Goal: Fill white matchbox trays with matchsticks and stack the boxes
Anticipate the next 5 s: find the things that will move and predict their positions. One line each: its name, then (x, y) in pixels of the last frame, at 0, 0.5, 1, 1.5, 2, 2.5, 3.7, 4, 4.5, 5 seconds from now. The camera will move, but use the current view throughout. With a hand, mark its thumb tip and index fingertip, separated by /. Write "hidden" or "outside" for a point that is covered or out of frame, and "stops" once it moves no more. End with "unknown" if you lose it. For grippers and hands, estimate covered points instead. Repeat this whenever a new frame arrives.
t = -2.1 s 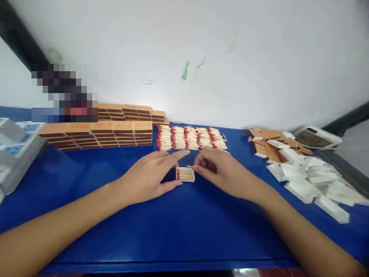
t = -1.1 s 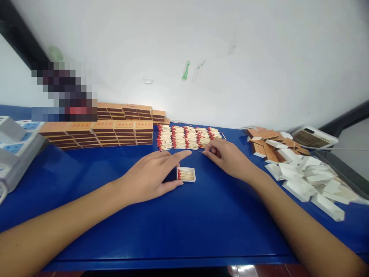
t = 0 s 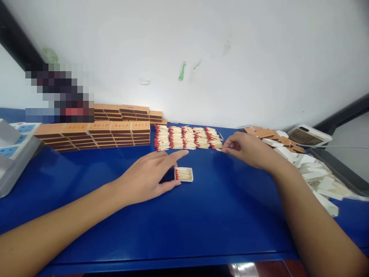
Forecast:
red-tipped matchstick: (220, 150) (208, 154) (184, 172) hidden hidden hidden hidden hidden hidden hidden
red-tipped matchstick: hidden hidden hidden hidden (218, 149) (189, 170) hidden hidden hidden hidden
red-tipped matchstick: hidden hidden hidden hidden hidden hidden (215, 149) (214, 149) (201, 156) (185, 172)
right hand: (224, 149)/(225, 151) (210, 153)/(214, 158) (192, 175)/(190, 177) (224, 148)/(223, 151) (225, 149)/(223, 152) (196, 170)/(197, 173) (219, 148)/(219, 152) (220, 148)/(220, 152) (204, 157)/(206, 161) (193, 173)/(192, 175)

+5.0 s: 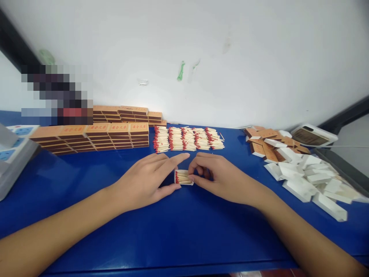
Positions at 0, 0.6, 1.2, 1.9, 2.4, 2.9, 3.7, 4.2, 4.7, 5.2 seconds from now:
red-tipped matchstick: hidden hidden (214, 147) (184, 176) hidden hidden hidden hidden hidden hidden
red-tipped matchstick: hidden hidden hidden hidden hidden hidden hidden (202, 151) (193, 162) hidden
right hand: (193, 176)/(192, 178) (208, 153)/(209, 156) (220, 145)/(221, 148) (192, 177)/(191, 179) (201, 158)/(200, 159) (207, 151)/(209, 155) (201, 158)/(202, 161) (207, 151)/(209, 154) (197, 160)/(201, 165) (202, 156)/(200, 156)

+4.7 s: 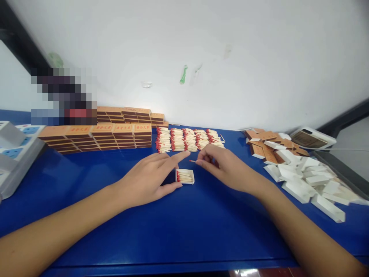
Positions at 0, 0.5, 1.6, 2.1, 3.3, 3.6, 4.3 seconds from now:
right hand: (198, 160)/(202, 164) (203, 156)/(201, 156) (209, 152)/(209, 154) (208, 154)/(207, 155) (209, 150)/(213, 154) (206, 154)/(209, 159) (196, 161)/(198, 163)

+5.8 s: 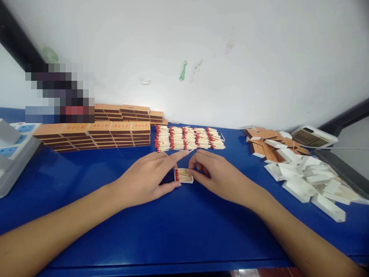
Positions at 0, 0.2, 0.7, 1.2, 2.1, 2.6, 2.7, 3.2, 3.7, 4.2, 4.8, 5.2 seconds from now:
red-tipped matchstick: hidden hidden (199, 154) (183, 171) hidden hidden hidden hidden hidden hidden hidden hidden
red-tipped matchstick: hidden hidden hidden hidden hidden hidden hidden (204, 150) (184, 171) hidden hidden hidden
red-tipped matchstick: hidden hidden hidden hidden hidden hidden hidden hidden hidden hidden (203, 149) (195, 158)
right hand: (192, 171)/(192, 172) (201, 158)/(201, 160) (204, 154)/(207, 157) (188, 171)/(191, 173) (188, 164)/(191, 169) (206, 151)/(209, 153) (206, 152)/(210, 154) (211, 151)/(214, 155) (190, 171)/(191, 173) (198, 159)/(200, 162) (209, 150)/(211, 152) (201, 158)/(204, 162)

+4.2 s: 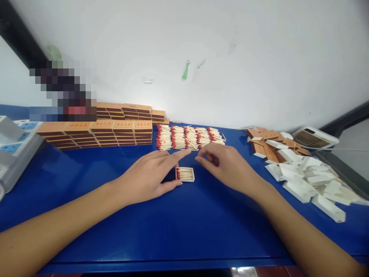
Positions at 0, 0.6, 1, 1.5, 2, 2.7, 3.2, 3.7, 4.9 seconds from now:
red-tipped matchstick: hidden (204, 148) (196, 157) (186, 172) hidden hidden hidden hidden hidden
red-tipped matchstick: hidden hidden hidden hidden (205, 150) (183, 169) hidden hidden hidden
right hand: (200, 158)/(201, 162) (210, 150)/(212, 152) (202, 158)/(205, 162) (194, 172)/(193, 174) (210, 150)/(211, 153) (189, 169)/(191, 172) (205, 151)/(204, 151) (211, 148)/(213, 152) (195, 149)/(199, 151)

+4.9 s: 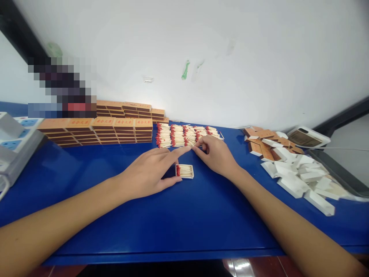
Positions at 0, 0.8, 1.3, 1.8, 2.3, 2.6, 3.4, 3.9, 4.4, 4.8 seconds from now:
red-tipped matchstick: (192, 146) (189, 168) (185, 171) hidden hidden hidden hidden hidden hidden hidden
red-tipped matchstick: hidden (190, 153) (190, 153) (190, 153) (186, 166) (183, 170) hidden hidden hidden hidden
right hand: (194, 147)/(197, 150) (193, 167)/(197, 172) (192, 172)/(192, 175) (191, 162)/(190, 165) (189, 164)/(194, 168) (187, 169)/(190, 172) (191, 154)/(193, 156) (205, 148)/(208, 151) (205, 149)/(208, 152) (205, 148)/(205, 148)

